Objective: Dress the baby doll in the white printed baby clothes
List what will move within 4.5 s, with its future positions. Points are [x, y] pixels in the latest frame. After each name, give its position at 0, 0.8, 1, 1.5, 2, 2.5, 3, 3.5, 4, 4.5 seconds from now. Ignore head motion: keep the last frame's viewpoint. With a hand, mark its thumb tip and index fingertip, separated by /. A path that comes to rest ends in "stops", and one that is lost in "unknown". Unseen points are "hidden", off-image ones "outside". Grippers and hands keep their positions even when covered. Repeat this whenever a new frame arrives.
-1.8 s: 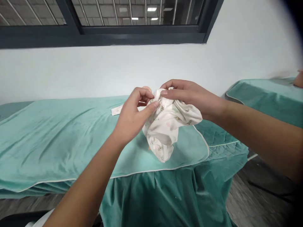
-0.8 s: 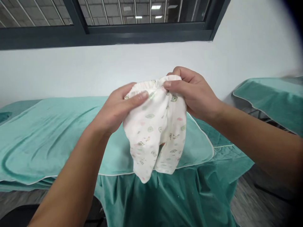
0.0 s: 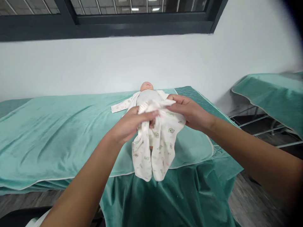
white printed baby pants: [155, 136] [153, 138] [155, 134] [154, 128] [158, 149] [158, 147] [155, 135] [151, 133] [150, 127] [150, 129]
left hand: [159, 113]/[157, 117] [153, 116]/[156, 111] [157, 127]/[160, 120] [156, 122]/[159, 117] [163, 134]/[161, 137] [169, 135]/[168, 134] [159, 119]/[157, 118] [150, 116]/[149, 114] [148, 107]/[147, 108] [145, 115]/[144, 112]
right hand: [165, 107]/[166, 111] [157, 125]/[151, 124] [163, 99]/[154, 101] [160, 108]/[153, 104] [167, 142]/[163, 138] [170, 134]/[168, 129] [168, 119]/[167, 118] [167, 119]/[167, 113] [148, 112]/[150, 114] [150, 118]/[150, 116]

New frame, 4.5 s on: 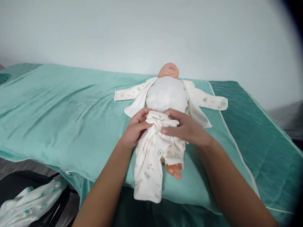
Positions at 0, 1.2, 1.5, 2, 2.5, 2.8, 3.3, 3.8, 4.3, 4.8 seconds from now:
white printed baby pants: [157, 150] [163, 137] [161, 139] [159, 147] [161, 169] [158, 168] [160, 164] [156, 147] [158, 143] [160, 146]
left hand: [154, 122]/[154, 113] [157, 127]/[159, 114] [152, 122]/[156, 115] [153, 131]/[153, 120] [152, 191]/[151, 162] [146, 188]/[143, 167] [148, 173]/[150, 153] [139, 128]/[143, 124] [144, 122]/[144, 120] [140, 126]/[143, 122]
right hand: [161, 131]/[163, 125] [163, 116]/[157, 110] [158, 120]/[153, 113] [159, 133]/[154, 125] [164, 144]/[161, 142] [165, 146]/[161, 143] [161, 150]/[160, 147] [158, 149]/[161, 144] [161, 135]/[165, 136] [166, 133]/[168, 135]

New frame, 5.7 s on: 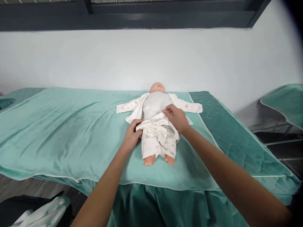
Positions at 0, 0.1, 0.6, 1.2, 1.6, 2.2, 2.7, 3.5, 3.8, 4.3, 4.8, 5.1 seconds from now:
left hand: [142, 130]/[144, 123] [141, 124]/[145, 119] [156, 109]/[154, 110] [146, 113]/[144, 113] [143, 109]/[143, 108] [124, 111]/[125, 112] [127, 116]/[130, 112] [146, 116]/[144, 117] [143, 114]/[141, 115] [145, 114]/[144, 114] [147, 122]/[149, 118] [146, 119]/[151, 117]
right hand: [164, 111]/[166, 113] [164, 111]/[166, 113] [164, 109]/[168, 112] [172, 122]/[174, 121] [173, 120]/[173, 119] [172, 120]/[173, 121] [172, 120]/[172, 121] [173, 118]/[172, 118] [173, 116]/[173, 116] [172, 115]/[172, 116] [170, 121]/[171, 117] [169, 119]/[170, 116]

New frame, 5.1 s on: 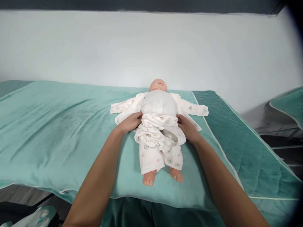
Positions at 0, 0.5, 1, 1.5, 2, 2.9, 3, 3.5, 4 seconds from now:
left hand: [144, 123]/[149, 120] [150, 122]/[153, 116] [149, 118]/[151, 113] [151, 119]/[150, 113] [151, 119]/[150, 114] [150, 112]/[149, 112] [149, 108]/[147, 111] [141, 103]/[140, 106] [143, 110]/[142, 112]
right hand: [170, 123]/[172, 120] [172, 122]/[171, 119] [174, 120]/[175, 119] [183, 118]/[182, 113] [193, 119]/[191, 114] [162, 103]/[165, 106] [161, 104]/[165, 107] [171, 104]/[175, 107] [176, 114]/[175, 110]

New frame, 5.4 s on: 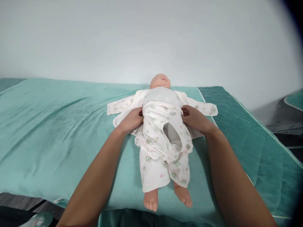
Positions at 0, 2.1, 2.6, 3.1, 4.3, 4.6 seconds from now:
left hand: [148, 119]/[152, 115] [153, 113]/[154, 107] unknown
right hand: [179, 120]/[180, 114] [175, 115]/[172, 107] [175, 112]/[173, 104] [177, 106]/[173, 104] [176, 106]/[181, 105] [177, 106]/[181, 103]

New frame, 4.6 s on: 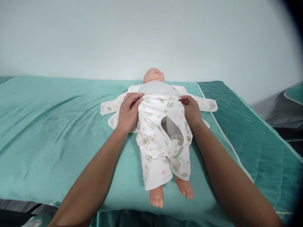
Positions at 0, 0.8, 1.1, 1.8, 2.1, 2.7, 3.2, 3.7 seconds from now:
left hand: [142, 100]/[146, 97] [147, 102]/[143, 101] [147, 101]/[142, 101] [146, 101]/[144, 101] [146, 100]/[144, 101] [147, 98]/[142, 100] [146, 88]/[142, 91] [144, 87]/[141, 91]
right hand: [175, 102]/[180, 100] [176, 99]/[177, 95] [177, 97]/[171, 101] [172, 99]/[169, 104] [171, 99]/[168, 104] [163, 106]/[169, 104] [162, 86]/[166, 91] [164, 88]/[167, 91]

